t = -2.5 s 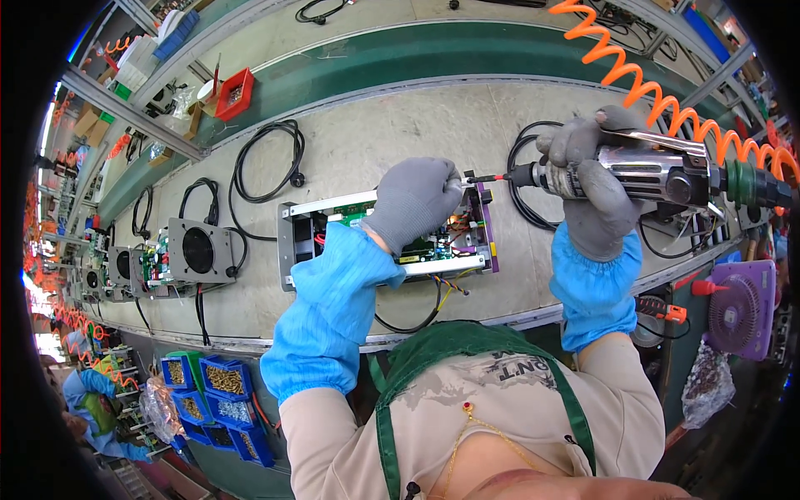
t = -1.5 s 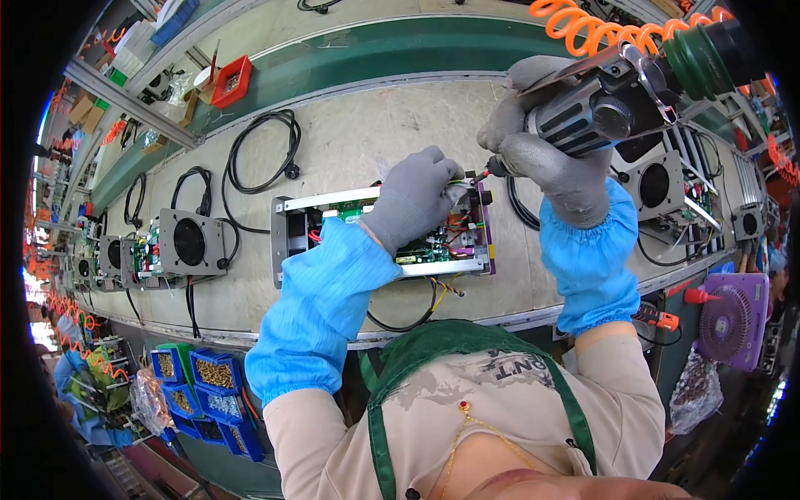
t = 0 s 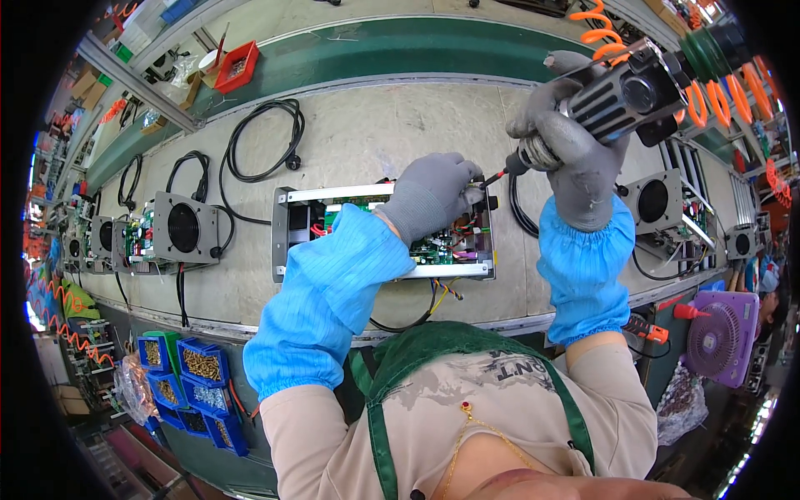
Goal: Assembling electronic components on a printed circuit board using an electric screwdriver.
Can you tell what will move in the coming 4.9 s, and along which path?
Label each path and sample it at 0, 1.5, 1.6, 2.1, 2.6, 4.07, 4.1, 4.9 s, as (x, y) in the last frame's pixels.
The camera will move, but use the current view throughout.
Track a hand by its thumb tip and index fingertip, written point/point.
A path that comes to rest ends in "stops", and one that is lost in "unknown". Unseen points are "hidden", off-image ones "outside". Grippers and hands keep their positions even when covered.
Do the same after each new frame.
silver pneumatic screwdriver: (600, 112) (570, 104) (583, 118) (635, 237) (667, 290) (666, 316) (666, 317) (683, 309)
left hand: (479, 194)/(472, 178) (240, 290)/(242, 278) (262, 306)/(262, 299) (292, 291)/(289, 290) (262, 305)/(261, 295) (459, 292)/(455, 276) (457, 291)/(453, 278) (444, 330)/(443, 314)
right hand: (538, 118)/(549, 62) (536, 99)/(525, 43) (579, 98)/(550, 38) (698, 278)/(714, 139) (710, 319)/(739, 214) (696, 336)/(731, 257) (695, 338)/(730, 259) (705, 328)/(731, 261)

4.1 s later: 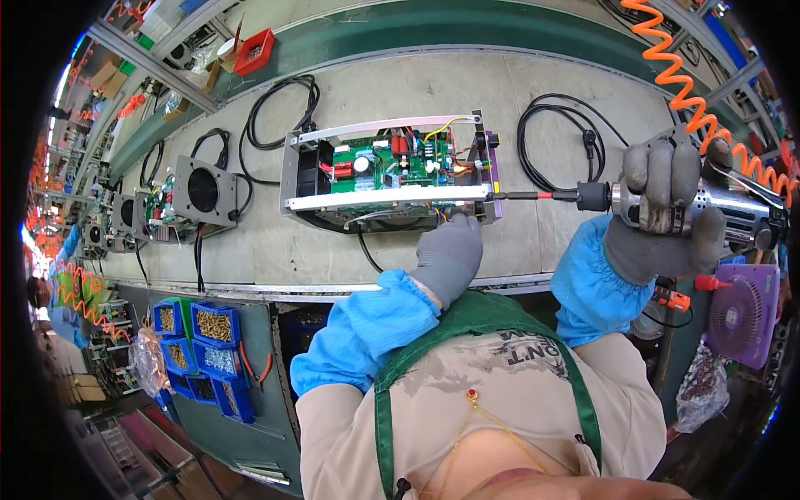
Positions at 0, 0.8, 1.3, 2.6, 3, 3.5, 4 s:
silver pneumatic screwdriver: (675, 205) (696, 214) (689, 211) (696, 207) (693, 204) (627, 166) (485, 178)
left hand: (466, 237)/(461, 225) (452, 275)/(451, 259) (446, 271)/(448, 247) (453, 252)/(452, 245) (466, 252)/(465, 240) (470, 215)/(466, 215) (470, 213)/(464, 213)
right hand: (714, 228)/(725, 128) (724, 234)/(736, 157) (720, 226)/(728, 147) (721, 219)/(727, 142) (718, 215)/(724, 137) (588, 192)/(577, 124) (501, 226)/(473, 182)

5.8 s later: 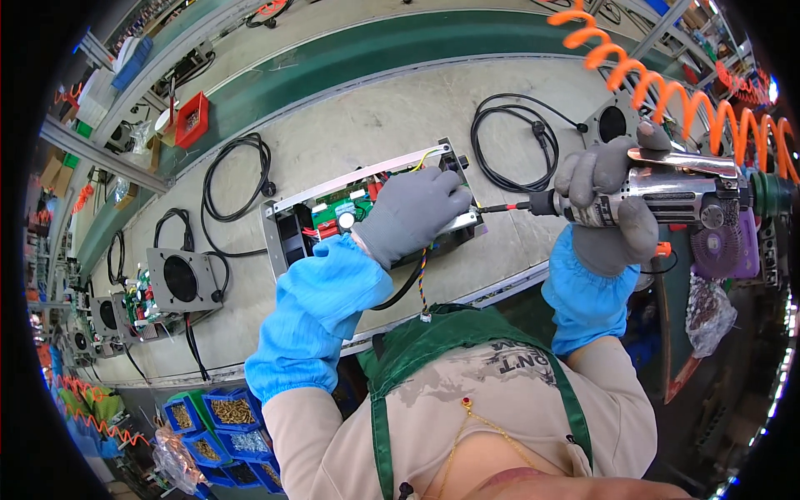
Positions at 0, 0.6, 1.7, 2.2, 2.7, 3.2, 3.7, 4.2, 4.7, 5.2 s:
silver pneumatic screwdriver: (638, 197) (609, 202) (576, 213) (583, 182) (582, 179) (570, 154) (566, 152) (533, 144) (446, 90) (473, 143)
left hand: (449, 208)/(457, 199) (457, 212)/(464, 198) (454, 230)/(467, 182) (461, 227)/(473, 176) (470, 212)/(475, 172) (464, 207)/(469, 169) (307, 325)/(307, 324) (285, 325)/(283, 323) (273, 269)/(271, 256) (254, 201)/(255, 195)
right hand: (624, 204)/(641, 110) (563, 213)/(580, 118) (487, 232)/(509, 162) (532, 189)/(545, 105) (520, 191)/(530, 116) (508, 182)/(524, 105) (547, 157)/(538, 77) (534, 158)/(491, 74) (479, 56)/(440, 48) (482, 114)/(454, 126)

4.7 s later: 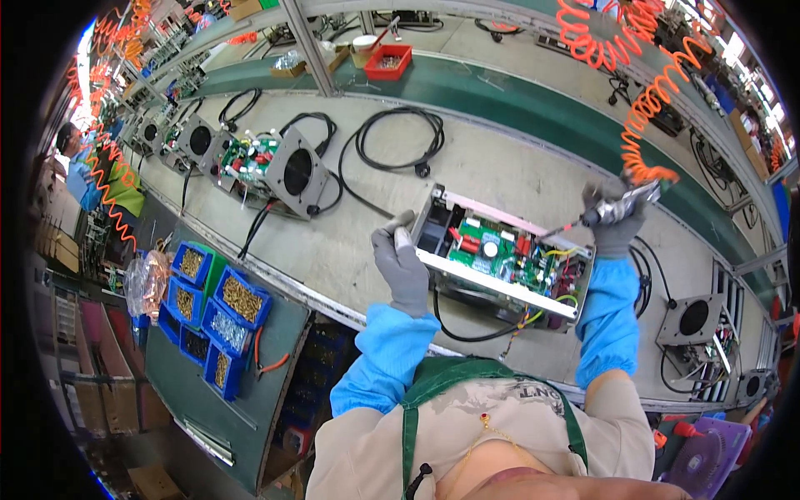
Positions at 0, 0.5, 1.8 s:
silver pneumatic screwdriver: (615, 209) (605, 261) (619, 139)
left hand: (399, 233)/(403, 222) (422, 171)/(425, 167) (456, 163)/(469, 164)
right hand: (653, 202)/(631, 175) (626, 245)/(600, 238) (647, 132)/(630, 79)

